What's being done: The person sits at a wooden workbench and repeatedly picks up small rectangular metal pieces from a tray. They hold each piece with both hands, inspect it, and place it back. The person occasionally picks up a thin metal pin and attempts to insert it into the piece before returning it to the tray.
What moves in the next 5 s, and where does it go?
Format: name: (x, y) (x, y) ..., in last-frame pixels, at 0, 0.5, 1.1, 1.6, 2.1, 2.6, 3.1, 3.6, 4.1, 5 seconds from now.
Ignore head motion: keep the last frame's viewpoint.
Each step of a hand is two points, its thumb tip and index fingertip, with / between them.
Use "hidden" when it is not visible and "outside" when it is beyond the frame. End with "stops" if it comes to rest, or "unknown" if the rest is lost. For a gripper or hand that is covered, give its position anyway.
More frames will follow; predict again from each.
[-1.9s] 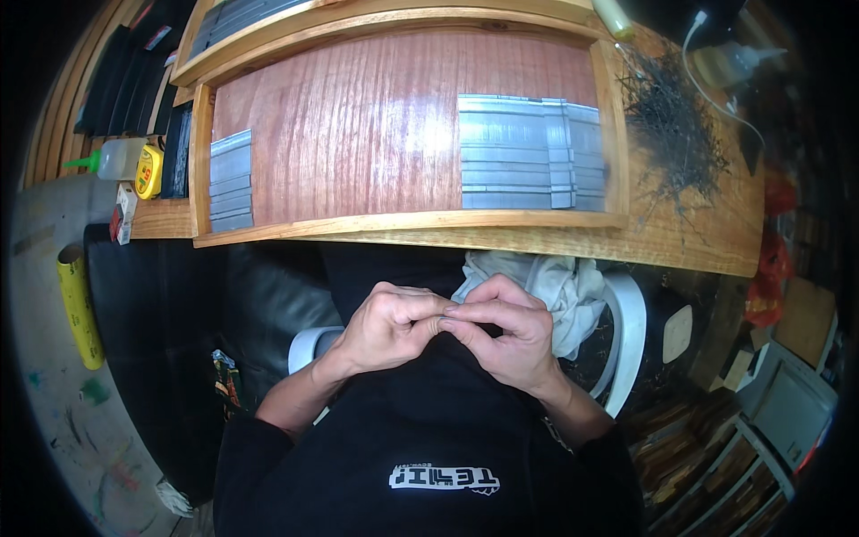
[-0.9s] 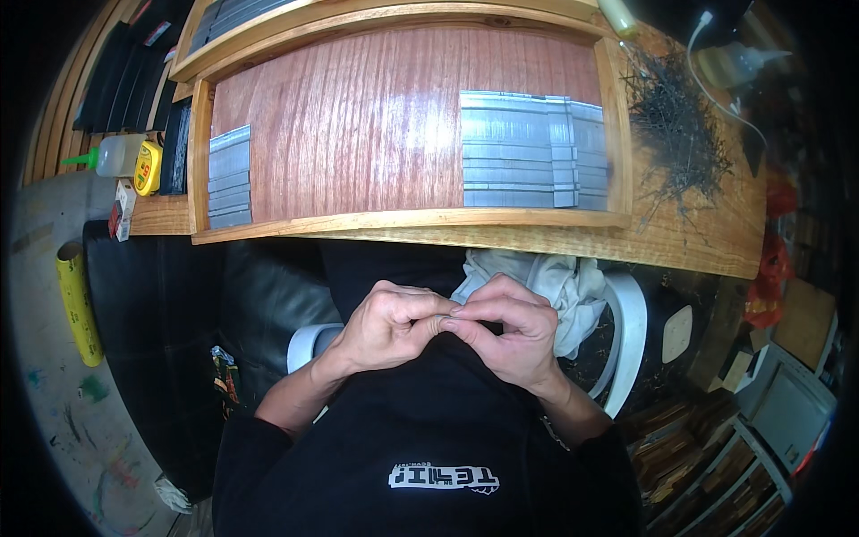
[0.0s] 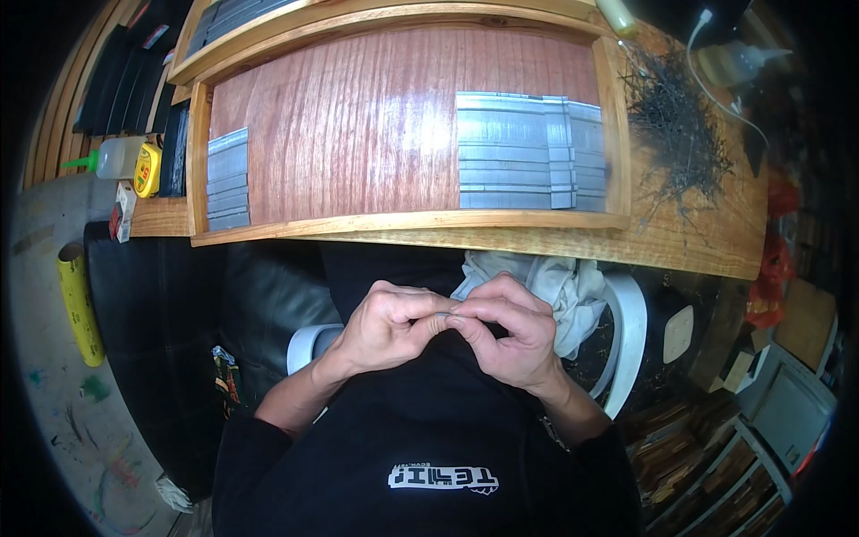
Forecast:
small gray ribbed metal strip: (443, 314) (457, 304) (468, 315) (461, 330) (451, 309) (451, 326) (434, 316) (438, 316) stops
left hand: (456, 323)/(463, 308) (451, 308)/(462, 292) (468, 286)/(501, 264) (472, 330)/(484, 321) (459, 310)/(473, 303) (462, 324)/(473, 315) (453, 320)/(457, 312) (453, 320)/(462, 311) (452, 324)/(461, 317) (442, 322)/(456, 311)
right hand: (451, 320)/(457, 309) (524, 322)/(532, 312) (473, 317)/(477, 304) (463, 306)/(460, 291) (452, 287)/(445, 276) (447, 300)/(441, 292) (441, 319)/(439, 306) (440, 320)/(442, 307) (445, 326)/(446, 303) (443, 328)/(447, 308)

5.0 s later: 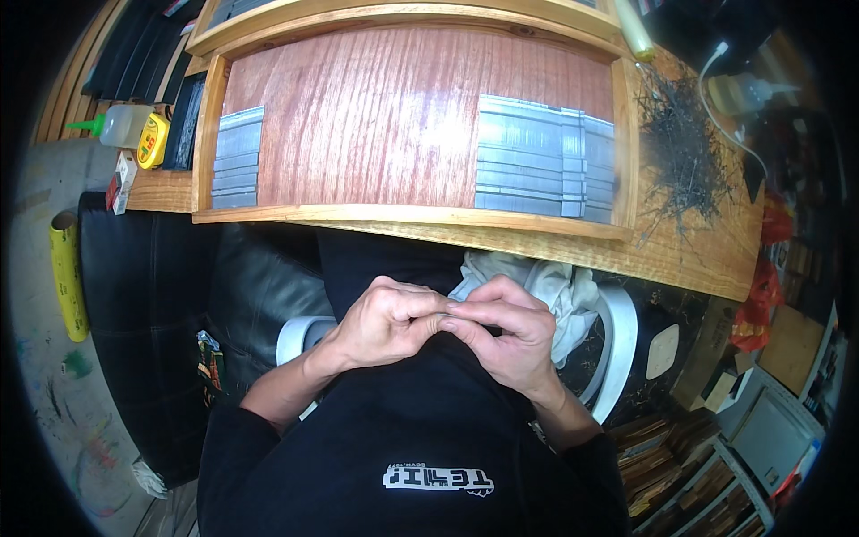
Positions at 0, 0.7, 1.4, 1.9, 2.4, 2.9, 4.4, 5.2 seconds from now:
small gray ribbed metal strip: (443, 314) (445, 315) (444, 311) (460, 298) (525, 284) (483, 282) (454, 327) (443, 322)
left hand: (441, 321)/(456, 310) (448, 319)/(463, 308) (456, 321)/(465, 305) (450, 304)/(465, 285) (490, 295)/(526, 268) (477, 274)/(514, 257) (464, 327)/(478, 317) (458, 327)/(468, 309)
right hand: (444, 326)/(450, 306) (444, 324)/(455, 311) (449, 319)/(455, 306) (663, 291)/(678, 284) (516, 324)/(520, 320) (490, 286)/(498, 270) (459, 310)/(448, 292) (449, 330)/(447, 314)

